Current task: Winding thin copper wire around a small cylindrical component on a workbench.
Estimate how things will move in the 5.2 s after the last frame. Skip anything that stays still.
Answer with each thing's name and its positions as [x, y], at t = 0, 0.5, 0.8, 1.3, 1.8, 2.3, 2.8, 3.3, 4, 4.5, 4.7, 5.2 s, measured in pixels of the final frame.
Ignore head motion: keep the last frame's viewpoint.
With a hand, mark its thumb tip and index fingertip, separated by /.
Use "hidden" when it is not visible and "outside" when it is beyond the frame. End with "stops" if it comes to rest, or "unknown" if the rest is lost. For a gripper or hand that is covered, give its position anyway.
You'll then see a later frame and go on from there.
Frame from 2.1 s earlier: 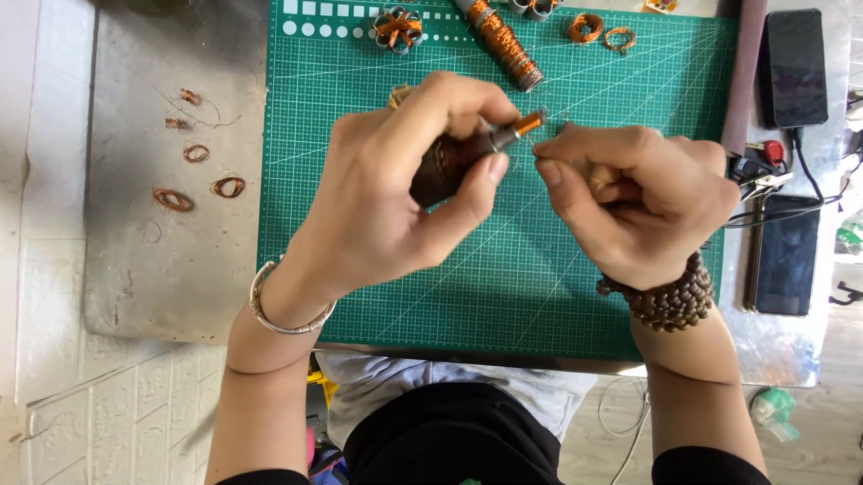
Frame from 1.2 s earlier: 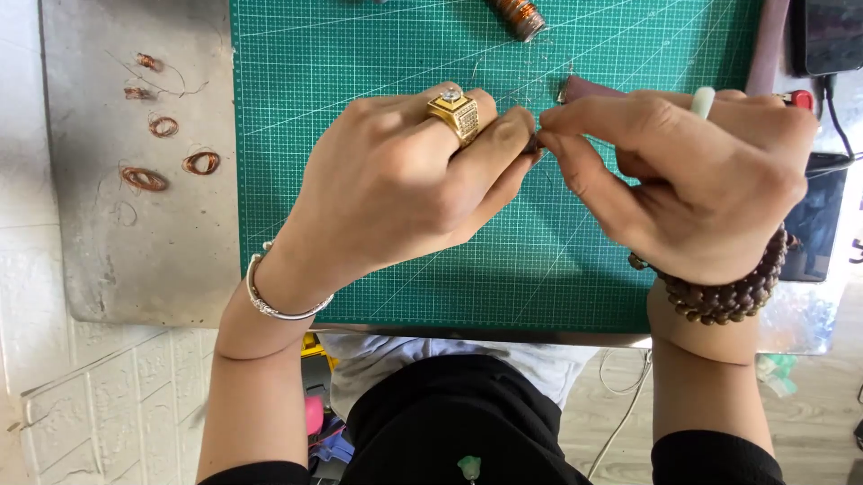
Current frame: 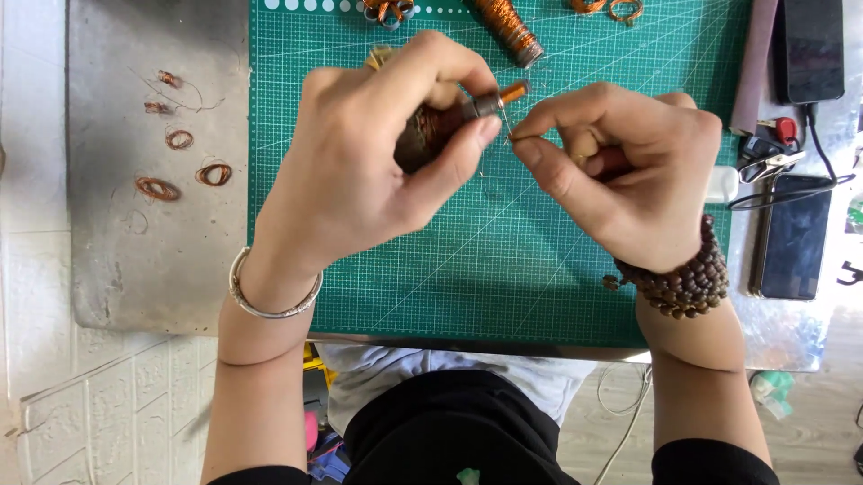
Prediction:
dark-handled tool with copper coil on its tip: [452, 121] [511, 130] [522, 169] [507, 192] [475, 170] [512, 136] [528, 128] [527, 126] [517, 125] [504, 136] [504, 136] [516, 133]
thin copper wire strand: [508, 128] [520, 147] [527, 149] [515, 150] [506, 149] [518, 146] hidden hidden [518, 138] stops
left hand: [496, 119]/[481, 102] [505, 136]/[480, 139] [508, 170]/[475, 184] [504, 196]/[463, 196] [495, 177]/[453, 193] [505, 125]/[498, 185] [517, 117]/[498, 182] [518, 116]/[505, 181] [506, 112]/[502, 183] [494, 131]/[491, 181] [497, 132]/[489, 184] [504, 131]/[494, 186]
right hand: [517, 135]/[526, 139] [534, 150]/[541, 142] [545, 127]/[550, 133] [522, 132]/[530, 139] [518, 140]/[518, 147] [521, 157]/[531, 136] [534, 137]/[541, 112] [535, 133]/[541, 116] [526, 132]/[534, 130] [528, 138]/[534, 127] [530, 139]/[534, 128] [527, 132]/[539, 124]

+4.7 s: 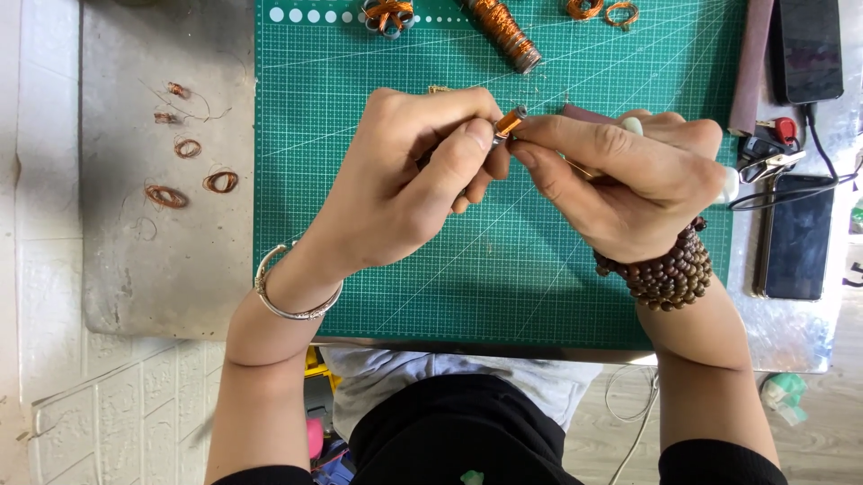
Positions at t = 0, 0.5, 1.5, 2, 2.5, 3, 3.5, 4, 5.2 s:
dark-handled tool with copper coil on its tip: [499, 133] [510, 130] [508, 140] [505, 140] [527, 184] [477, 127] [481, 191] [458, 233] [406, 234]
thin copper wire strand: [511, 140] [517, 137] [510, 156] [505, 157] [513, 151] [516, 147] [505, 183] [496, 215] [496, 200]
left hand: [491, 130]/[486, 182] [498, 127]/[491, 183] [495, 140]/[497, 200] [494, 139]/[487, 203] [518, 179]/[503, 231] [478, 122]/[485, 176] [511, 193]/[496, 235] [491, 235]/[479, 270] [413, 237]/[432, 218]
right hand: [526, 137]/[530, 128] [523, 131]/[535, 123] [529, 156]/[526, 144] [527, 159]/[523, 146] [523, 146]/[524, 135] [544, 158]/[534, 163] [556, 187]/[534, 72] [501, 213]/[506, 217] [579, 184]/[566, 201]

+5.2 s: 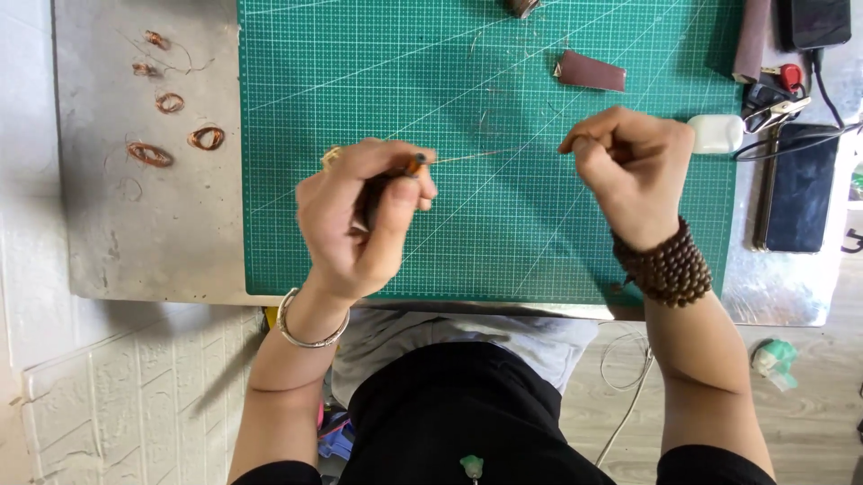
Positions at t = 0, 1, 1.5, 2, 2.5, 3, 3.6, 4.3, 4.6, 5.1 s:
dark-handled tool with copper coil on its tip: [398, 175] [428, 201] [465, 200] [438, 187] [361, 161] [420, 200] [443, 198] [465, 163] [521, 194] [539, 237]
thin copper wire strand: [492, 154] [477, 176] [498, 193] [503, 177] [508, 158] hidden hidden [504, 143] [527, 183] [526, 195]
left hand: [405, 177]/[424, 159] [448, 199]/[464, 179] [471, 196]/[496, 176] [451, 185]/[474, 164] [367, 160]/[382, 144] [436, 199]/[448, 173] [457, 194]/[468, 170] [486, 160]/[499, 136] [515, 205]/[515, 189] [544, 244]/[522, 225]
right hand: [578, 132]/[564, 152] [472, 180]/[488, 185] [497, 179]/[506, 194] [550, 182]/[553, 192] [645, 167]/[650, 169] [495, 211]/[493, 158] [478, 195]/[481, 136] [520, 155]/[517, 146] [536, 182]/[527, 172] [543, 191]/[534, 173]

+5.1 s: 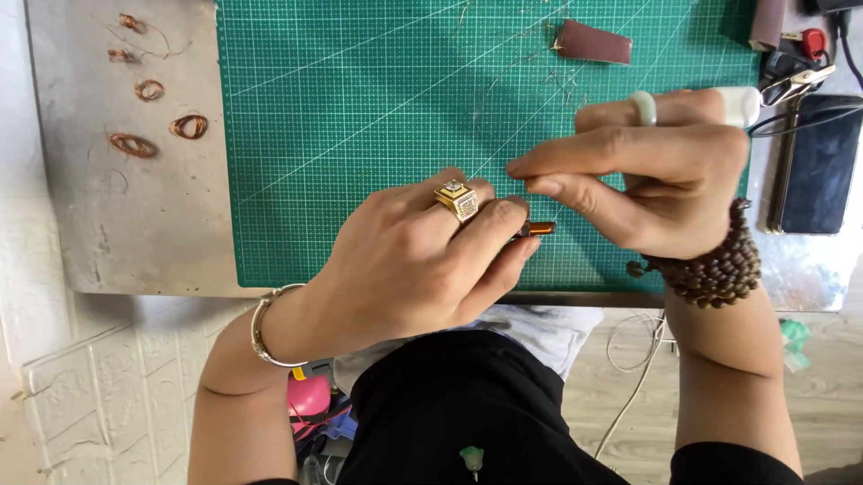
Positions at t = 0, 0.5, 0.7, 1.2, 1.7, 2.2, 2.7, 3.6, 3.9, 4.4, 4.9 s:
dark-handled tool with copper coil on its tip: [529, 230] [527, 235] [524, 231] [511, 178] [509, 128] [513, 68] [527, 97] [527, 9] outside outside outside
thin copper wire strand: [514, 186] [511, 192] [512, 197] [519, 187] [519, 144] [518, 89] [532, 94] [548, 25] outside [530, 20] [535, 40]
left hand: [533, 238]/[510, 218] [530, 240]/[501, 214] [523, 237]/[496, 204] [503, 178]/[493, 166] [508, 134]/[498, 113] [509, 80]/[502, 55] [491, 69]/[470, 124] [543, 24]/[514, 11] outside/[488, 14] outside/[468, 49] outside/[474, 69]
right hand: [531, 182]/[523, 161] [523, 181]/[521, 173] [525, 185]/[521, 180] [532, 186]/[527, 173] [534, 138]/[511, 49] [537, 102]/[537, 99] [552, 81]/[544, 77] [557, 22]/[582, 43] outside [553, 13]/[545, 21] [552, 34]/[551, 26]

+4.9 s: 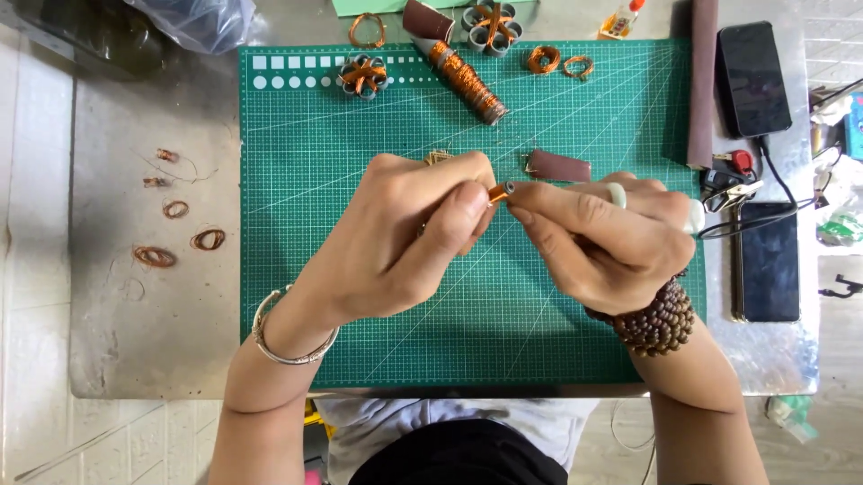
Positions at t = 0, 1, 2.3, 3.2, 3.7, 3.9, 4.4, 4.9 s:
dark-handled tool with copper coil on its tip: [495, 195] [520, 168] [508, 177] [529, 184] [526, 202] [523, 243] [551, 283] [540, 277]
thin copper wire strand: [507, 202] hidden [523, 211] [530, 219] [535, 223] [539, 217] [540, 252] [534, 243]
left hand: [483, 190]/[461, 243] [510, 186]/[492, 218] [504, 186]/[491, 224] [519, 204]/[537, 168] [527, 221]/[538, 179] [537, 253]/[527, 235] [556, 296]/[525, 268] [530, 271]/[517, 257]
right hand: [520, 199]/[519, 192] [537, 174]/[530, 141] [543, 223]/[541, 227] [531, 242]/[550, 240] [548, 232]/[558, 239] [549, 192]/[555, 212] [536, 216]/[559, 215] [540, 225]/[554, 227]

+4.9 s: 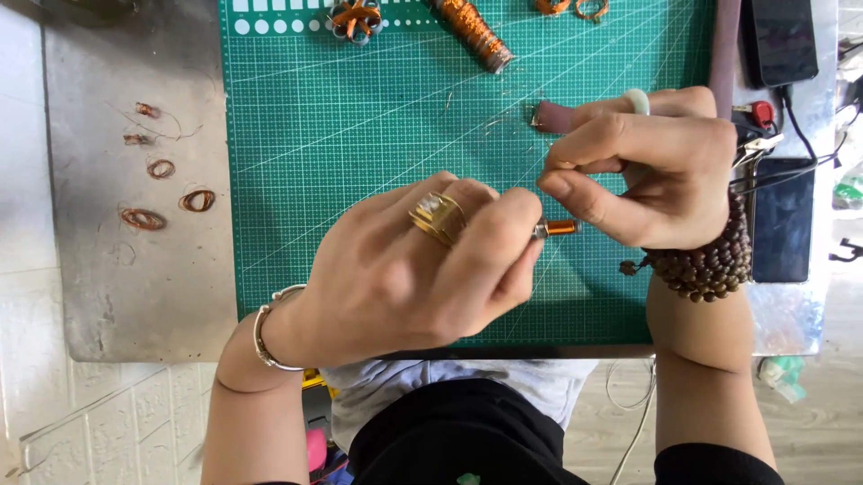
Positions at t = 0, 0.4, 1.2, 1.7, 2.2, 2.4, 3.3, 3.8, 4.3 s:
dark-handled tool with copper coil on its tip: [546, 229] [516, 154] [541, 153] [548, 207] [519, 128] [522, 127] [489, 116] [520, 186] [545, 217]
thin copper wire strand: [539, 197] [528, 155] [539, 179] [552, 210] [520, 162] [520, 165] [506, 149] [515, 161] [525, 174]
left hand: [535, 223]/[521, 207] [512, 158]/[511, 135] [497, 123]/[499, 149] [500, 177]/[508, 205] [505, 131]/[504, 112] [502, 128]/[504, 111] [483, 116]/[481, 108] [505, 186]/[510, 153] [514, 213]/[516, 206]
right hand: [546, 176]/[561, 179] [538, 148]/[554, 164] [586, 175]/[570, 195] [577, 178]/[577, 191] [527, 197]/[541, 191] [527, 196]/[543, 193] [520, 168]/[529, 180] [528, 163]/[517, 185] [525, 142]/[534, 170]

